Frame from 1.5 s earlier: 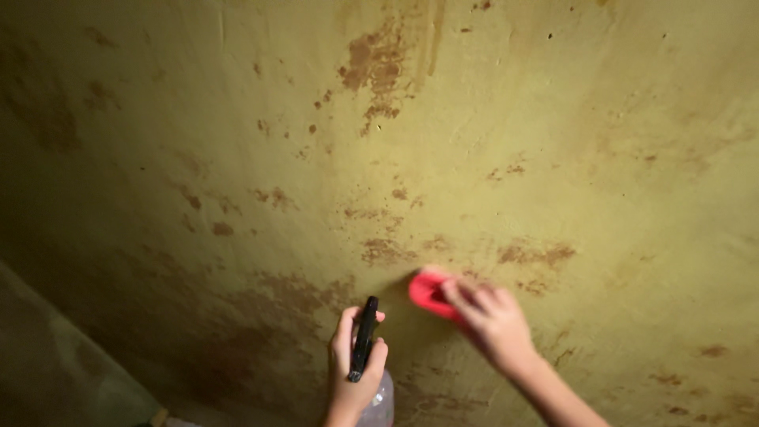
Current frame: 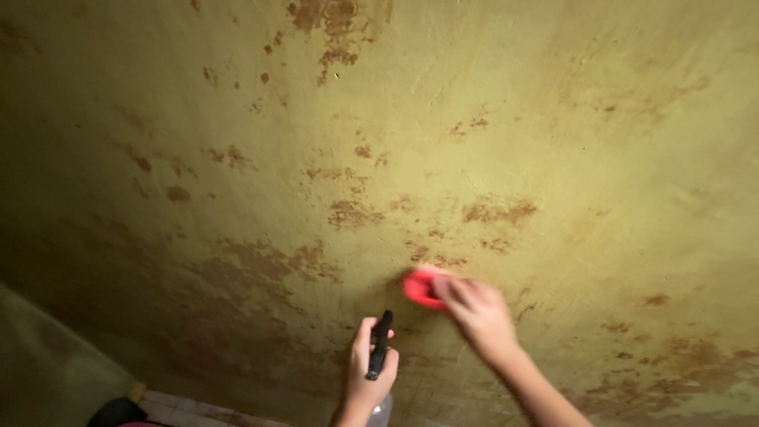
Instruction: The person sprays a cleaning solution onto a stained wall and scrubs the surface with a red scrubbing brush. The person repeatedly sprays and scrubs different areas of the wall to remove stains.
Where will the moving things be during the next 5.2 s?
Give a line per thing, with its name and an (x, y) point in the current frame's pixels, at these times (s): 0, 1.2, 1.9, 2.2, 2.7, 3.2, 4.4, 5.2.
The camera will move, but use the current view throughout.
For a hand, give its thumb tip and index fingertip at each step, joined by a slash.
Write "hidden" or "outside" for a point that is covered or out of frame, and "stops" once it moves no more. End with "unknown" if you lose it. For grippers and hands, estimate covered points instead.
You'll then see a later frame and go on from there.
clear spray bottle with black nozzle: (377, 364) (374, 362) (397, 344) (403, 345) (401, 344) (406, 341) (426, 331) (410, 324)
red scrubbing brush: (432, 291) (423, 286) (485, 272) (489, 280) (527, 263) (534, 273) (546, 264) (496, 254)
left hand: (389, 349)/(384, 327) (389, 345)/(383, 320) (413, 325)/(407, 299) (419, 328)/(414, 303) (418, 326)/(413, 301) (425, 322)/(419, 297) (447, 310)/(442, 284) (429, 305)/(423, 283)
right hand: (455, 312)/(443, 285) (448, 301)/(436, 273) (497, 292)/(502, 262) (504, 300)/(508, 271) (526, 289)/(540, 261) (522, 284)/(545, 255) (529, 277)/(556, 246) (503, 270)/(513, 240)

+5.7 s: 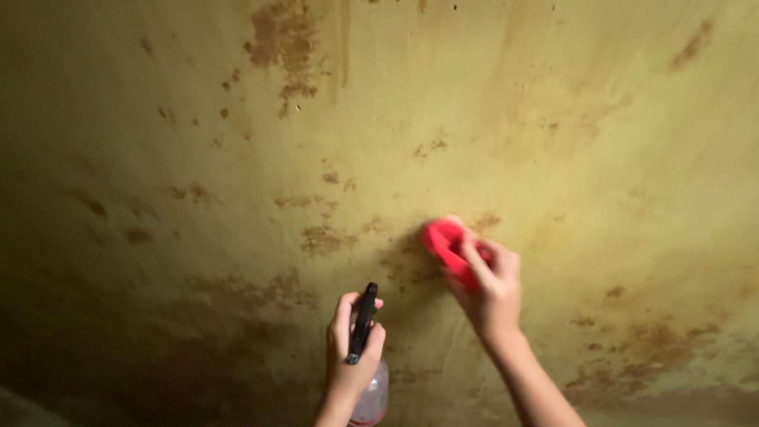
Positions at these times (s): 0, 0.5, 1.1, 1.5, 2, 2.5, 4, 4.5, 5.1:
clear spray bottle with black nozzle: (359, 349) (319, 348) (264, 335) (252, 331) (260, 325) (248, 336) (257, 370) (273, 374) (307, 372)
red scrubbing brush: (455, 251) (405, 263) (339, 222) (349, 221) (319, 221) (317, 185) (366, 336) (381, 336) (391, 340)
left hand: (376, 324)/(370, 302) (336, 323)/(330, 302) (283, 311)/(276, 291) (276, 307)/(269, 286) (282, 308)/(275, 285) (268, 314)/(261, 293) (266, 346)/(260, 338) (280, 350)/(270, 343) (315, 358)/(298, 344)
right hand: (454, 274)/(463, 245) (411, 273)/(410, 245) (347, 236)/(343, 205) (352, 233)/(345, 203) (339, 232)/(324, 199) (327, 208)/(318, 177) (369, 352)/(366, 317) (381, 353)/(383, 316) (390, 355)/(396, 325)

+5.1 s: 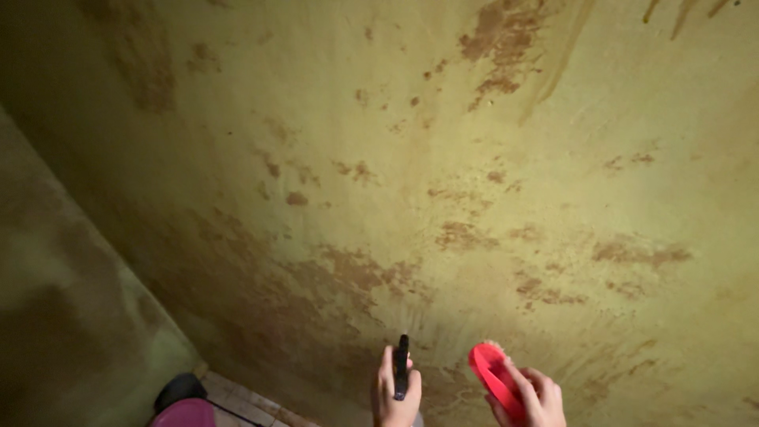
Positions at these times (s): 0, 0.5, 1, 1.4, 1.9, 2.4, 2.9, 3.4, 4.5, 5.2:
clear spray bottle with black nozzle: (401, 383) (386, 391) (416, 391) (425, 387) (413, 379) (420, 390) (455, 408) (477, 417) (409, 400) (403, 331)
red scrubbing brush: (498, 381) (482, 384) (476, 392) (474, 392) (478, 363) (482, 393) (563, 390) (593, 408) (515, 324) (519, 302)
left hand: (411, 372)/(397, 352) (398, 380)/(386, 355) (406, 364)/(429, 365) (432, 378)/(424, 350) (431, 377)/(406, 343) (436, 390)/(412, 351) (467, 401)/(457, 366) (488, 403)/(479, 390) (423, 381)/(422, 369) (425, 319)/(431, 299)
right hand: (491, 396)/(508, 367) (476, 401)/(492, 371) (465, 400)/(491, 397) (487, 387)/(492, 389) (476, 371)/(497, 362) (489, 395)/(513, 385) (547, 412)/(581, 407) outside/(614, 421) (524, 341)/(529, 319) (563, 310)/(529, 291)

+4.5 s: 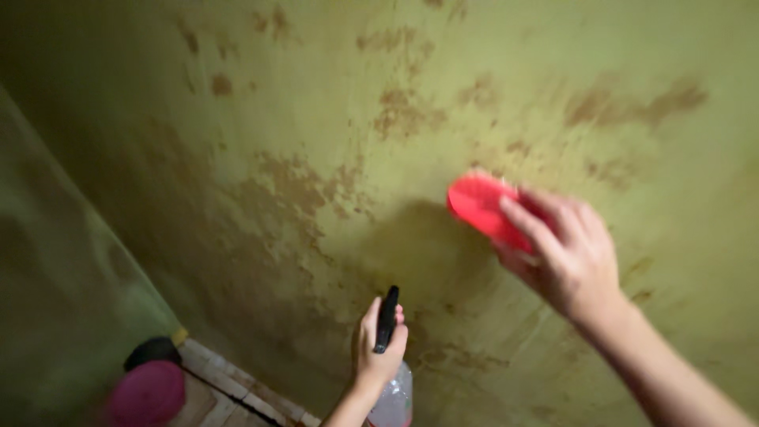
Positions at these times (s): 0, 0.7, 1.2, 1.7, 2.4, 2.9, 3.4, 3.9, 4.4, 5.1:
clear spray bottle with black nozzle: (384, 345) (354, 238) (387, 218) (384, 227) (446, 239) (456, 222) (420, 220) (424, 217) (397, 209) (319, 194)
red scrubbing brush: (493, 213) (489, 154) (556, 118) (528, 144) (573, 155) (604, 117) (632, 93) outside outside (385, 143)
left hand: (399, 323)/(397, 310) (380, 220)/(387, 195) (414, 203)/(421, 174) (408, 216)/(413, 190) (472, 217)/(474, 195) (480, 201)/(481, 176) (448, 201)/(453, 174) (451, 200)/(455, 172) (423, 191)/(427, 171) (337, 165)/(331, 151)
right hand: (508, 239)/(508, 197) (548, 163)/(498, 127) (613, 127)/(589, 85) (565, 171)/(536, 127) (612, 196)/(588, 146) (655, 141)/(643, 83) (626, 127)/(650, 64) (753, 34)/outside (672, 47)/outside (439, 131)/(383, 106)

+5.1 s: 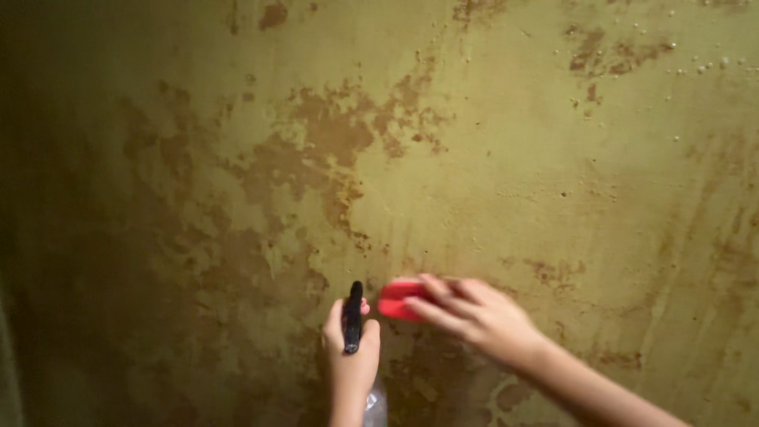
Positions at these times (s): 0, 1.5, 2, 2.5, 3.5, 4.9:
clear spray bottle with black nozzle: (355, 344) (331, 340) (333, 339) (311, 345) (332, 351) (375, 361)
red scrubbing brush: (413, 301) (408, 273) (392, 204) (348, 235) (394, 327) (506, 319)
left hand: (370, 317)/(364, 305) (342, 313)/(340, 306) (343, 314)/(340, 309) (319, 315)/(313, 308) (344, 319)/(343, 311) (394, 335)/(394, 323)
right hand: (453, 290)/(411, 276) (435, 297)/(403, 266) (413, 231)/(394, 189) (382, 270)/(353, 238) (432, 335)/(398, 310) (517, 343)/(507, 316)

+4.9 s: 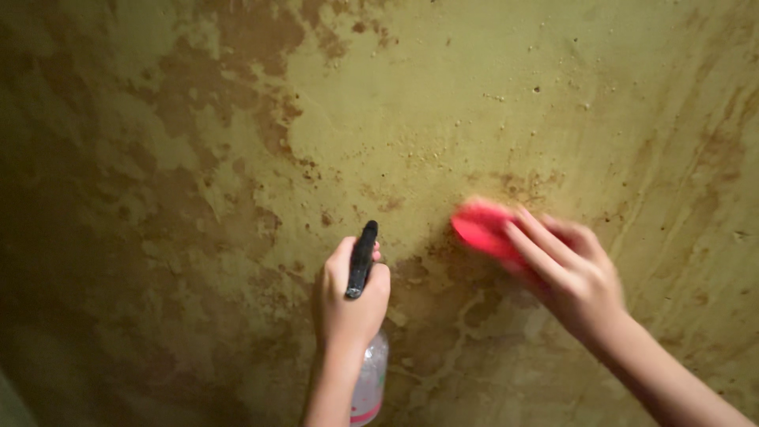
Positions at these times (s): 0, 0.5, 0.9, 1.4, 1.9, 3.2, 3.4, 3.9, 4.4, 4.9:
clear spray bottle with black nozzle: (357, 293) (410, 299) (430, 308) (450, 314) (480, 320) (483, 329) (475, 331) (473, 330) (467, 323) (474, 305)
red scrubbing brush: (493, 237) (582, 193) (604, 227) (570, 255) (589, 289) (588, 242) (694, 201) (706, 116) (667, 102) (610, 181)
left hand: (375, 265)/(374, 252) (433, 271)/(435, 255) (458, 288)/(463, 272) (481, 296)/(487, 278) (513, 301)/(517, 283) (509, 320)/(511, 297) (498, 323)/(501, 297) (497, 323)/(500, 290) (495, 318)/(496, 289) (495, 311)/(503, 285)
right hand: (504, 260)/(494, 235) (596, 236)/(596, 213) (619, 263)/(627, 236) (609, 270)/(609, 265) (617, 295)/(618, 275) (603, 252)/(638, 219) (650, 226)/(715, 190) (660, 163)/(742, 114) (652, 146)/(730, 93) (638, 203)/(681, 149)

